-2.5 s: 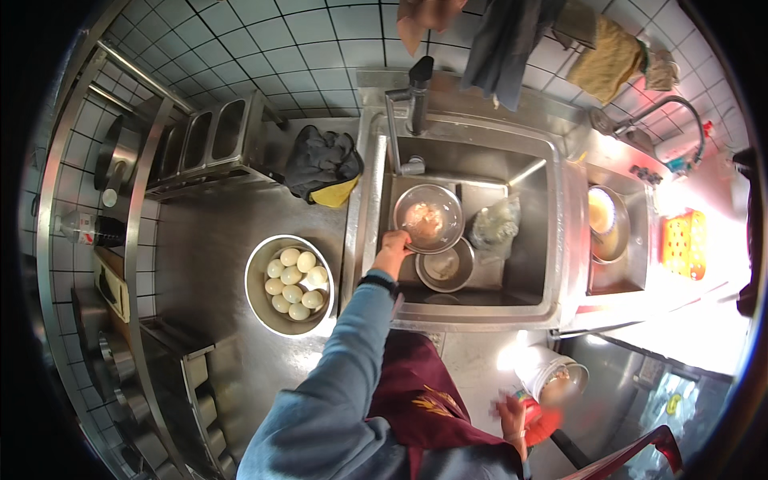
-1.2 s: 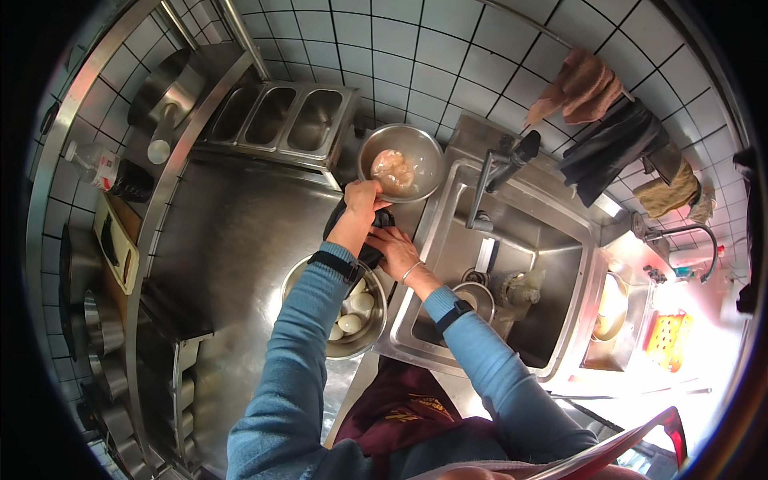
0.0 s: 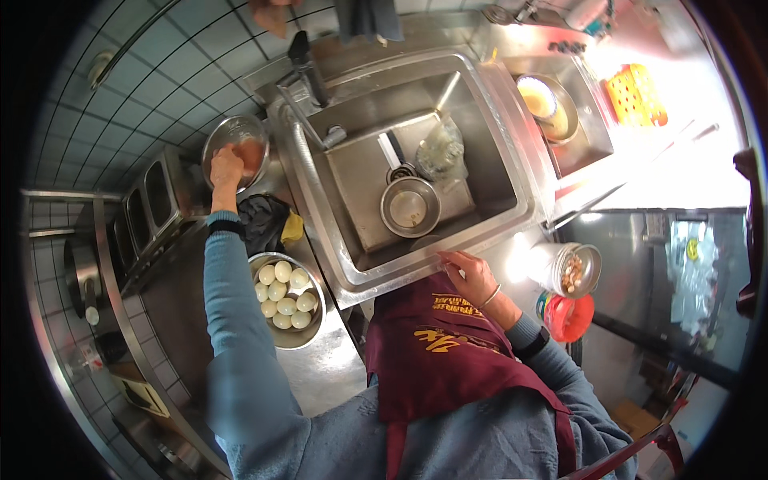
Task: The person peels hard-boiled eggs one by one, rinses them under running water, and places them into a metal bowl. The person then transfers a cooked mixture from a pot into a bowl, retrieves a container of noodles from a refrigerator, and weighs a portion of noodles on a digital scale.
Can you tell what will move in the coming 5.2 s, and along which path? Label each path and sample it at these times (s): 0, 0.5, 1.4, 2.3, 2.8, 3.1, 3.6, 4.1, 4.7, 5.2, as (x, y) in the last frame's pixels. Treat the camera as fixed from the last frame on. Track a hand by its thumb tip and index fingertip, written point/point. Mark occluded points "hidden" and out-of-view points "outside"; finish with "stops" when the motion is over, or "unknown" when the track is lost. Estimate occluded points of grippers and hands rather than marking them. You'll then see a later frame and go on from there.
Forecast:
metal serving spoon: hidden hidden hidden hidden hidden hidden (595, 478) (595, 478) outside outside
left hand: (236, 154)/(232, 149) (383, 206)/(388, 186) (516, 323)/(519, 316) (600, 405)/(599, 404) (585, 402)/(584, 398) (594, 409)/(594, 406) (602, 446)/(601, 446) (602, 463)/(600, 463) outside outside
right hand: (449, 266)/(441, 254) (503, 299)/(511, 275) outside (492, 456)/(484, 456) (566, 467)/(566, 470) (581, 467)/(581, 472) (580, 479)/(579, 473) (590, 479)/(590, 479) outside outside

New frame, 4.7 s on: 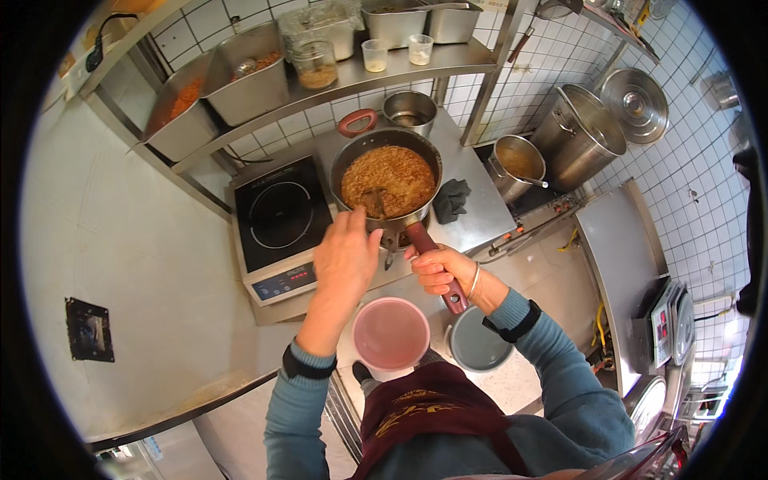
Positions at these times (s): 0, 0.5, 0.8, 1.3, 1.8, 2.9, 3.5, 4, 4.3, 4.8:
red-brown saucepan with long handle: (386, 176) (445, 134) (447, 124) (440, 119) (432, 120) (418, 127) (412, 124) (412, 128) stops
metal serving spoon: (370, 205) (433, 165) (422, 142) (455, 160) (439, 165) (436, 164) (425, 125) (451, 124) (444, 165) (424, 160)
left hand: (377, 235)/(359, 210) (438, 191)/(428, 177) (420, 172)/(415, 154) (438, 174)/(444, 158) (412, 182)/(418, 168) (417, 172)/(423, 163) (404, 139)/(406, 135) (436, 138)/(442, 138) (411, 176)/(416, 177) (400, 170)/(404, 169)
right hand: (417, 262)/(408, 255) (467, 213)/(464, 208) (468, 198)/(466, 195) (462, 190)/(463, 187) (457, 194)/(459, 189) (453, 205)/(454, 198) (460, 199)/(460, 189) (464, 201)/(461, 193) (471, 203)/(466, 196) (465, 207)/(463, 199)

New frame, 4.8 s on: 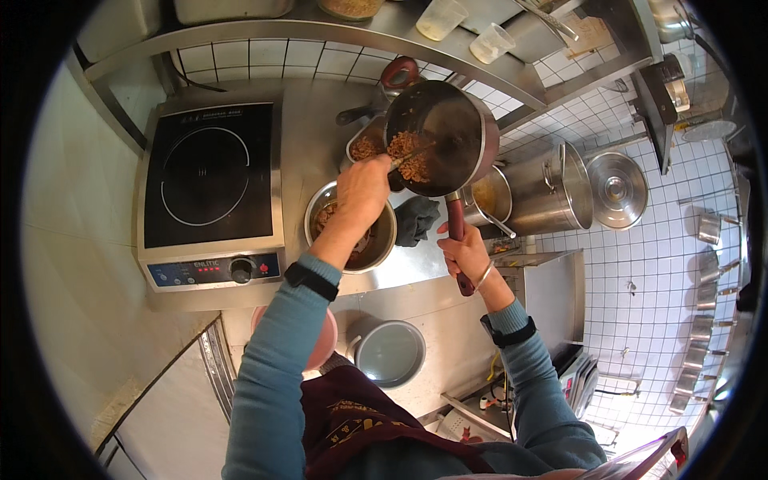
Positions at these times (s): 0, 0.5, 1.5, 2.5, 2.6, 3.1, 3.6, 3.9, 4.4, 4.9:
red-brown saucepan with long handle: (440, 138) (427, 136) (425, 128) (435, 128) (435, 128) (434, 128) (444, 132) (413, 146) (201, 171) (201, 171)
metal serving spoon: (402, 160) (382, 158) (384, 166) (396, 174) (402, 180) (375, 169) (361, 177) (390, 182) (182, 202) (176, 216)
left hand: (382, 169)/(385, 169) (371, 165)/(372, 163) (368, 181)/(371, 175) (380, 186)/(382, 183) (381, 190)/(384, 190) (364, 183)/(366, 178) (352, 196)/(352, 193) (339, 221)/(340, 207) (156, 235)/(161, 214) (142, 291)/(139, 268)
right hand: (442, 244)/(441, 232) (436, 237)/(438, 227) (438, 231)/(439, 218) (441, 231)/(443, 220) (442, 229)/(443, 218) (439, 229)/(442, 218) (436, 233)/(442, 223) (406, 273)/(400, 259) (186, 276)/(186, 273) (357, 275)/(360, 272)

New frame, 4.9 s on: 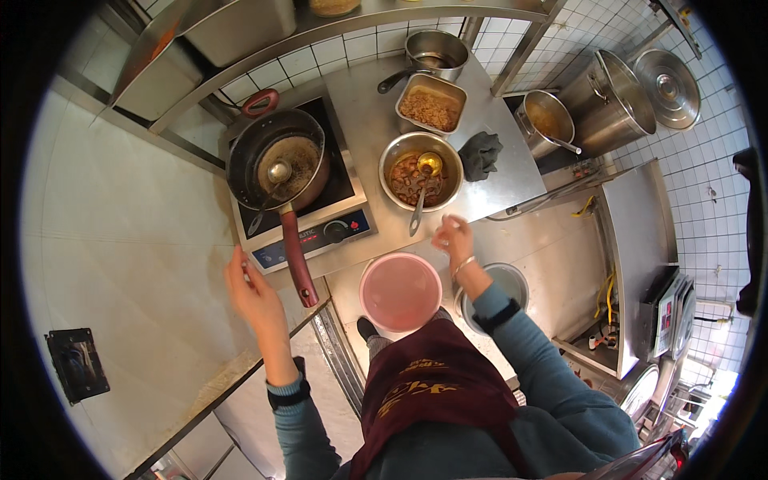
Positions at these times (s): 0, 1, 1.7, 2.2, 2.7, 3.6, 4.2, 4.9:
left hand: (249, 265)/(243, 248) (347, 255)/(337, 237) (494, 363)/(499, 351) (512, 424)/(513, 416) (558, 411)/(558, 404) (648, 410)/(649, 408) (639, 412)/(640, 409) (641, 411)/(642, 409)
right hand: (440, 218)/(444, 217) (467, 228)/(463, 223) (470, 411)/(471, 402) (486, 471)/(488, 467) (548, 458)/(550, 453) unknown

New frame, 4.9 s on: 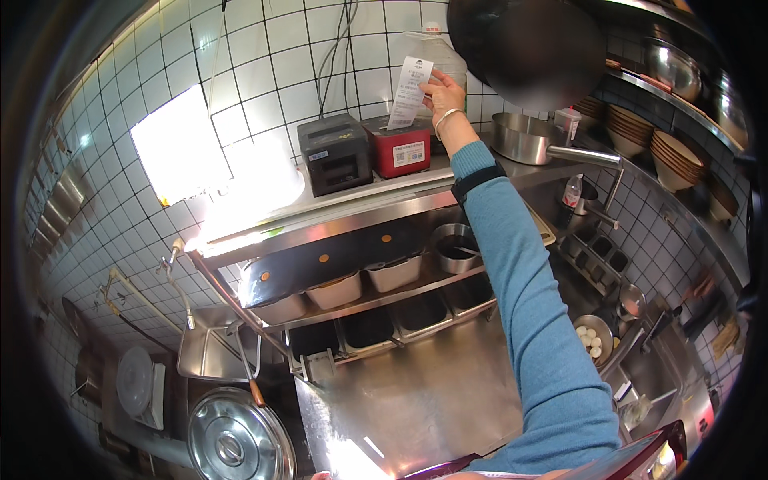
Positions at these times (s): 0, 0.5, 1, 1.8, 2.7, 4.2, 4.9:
white paper order receipt: (409, 92) (408, 99) (268, 276) (253, 261) (255, 258) hidden hidden
left hand: (324, 463)/(324, 457) (312, 448)/(311, 443) (240, 348)/(237, 332) (235, 262)/(238, 249) (231, 266)/(235, 254) outside outside
right hand: (420, 85)/(429, 71) (417, 90)/(427, 74) (271, 265)/(273, 246) (256, 252)/(263, 233) (263, 244)/(269, 231) (388, 455)/(389, 445) (382, 458)/(385, 445)

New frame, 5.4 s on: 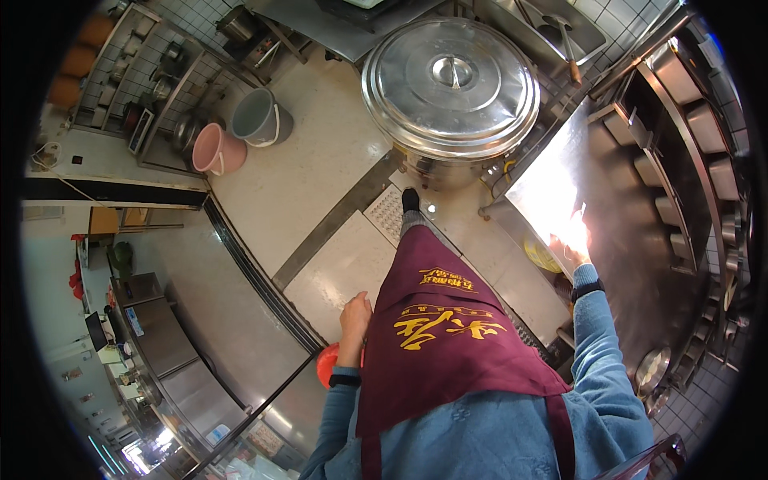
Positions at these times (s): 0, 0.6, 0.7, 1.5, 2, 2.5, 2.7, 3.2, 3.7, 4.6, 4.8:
large round steel boiler lid: (451, 83) (451, 83) (451, 83) (460, 96) outside hidden outside outside outside outside outside
left hand: (367, 300)/(365, 292) (356, 236)/(356, 229) (362, 213)/(362, 207) (472, 87)/(463, 90) outside unknown
right hand: (558, 227)/(562, 226) (563, 225)/(562, 231) (564, 223)/(562, 229) (437, 297)/(451, 296) (403, 286)/(412, 289) (382, 218)/(392, 225) (370, 187)/(379, 194) (320, 190)/(327, 197) (337, 104)/(349, 114) (357, 117)/(369, 122) (347, 86)/(357, 86)

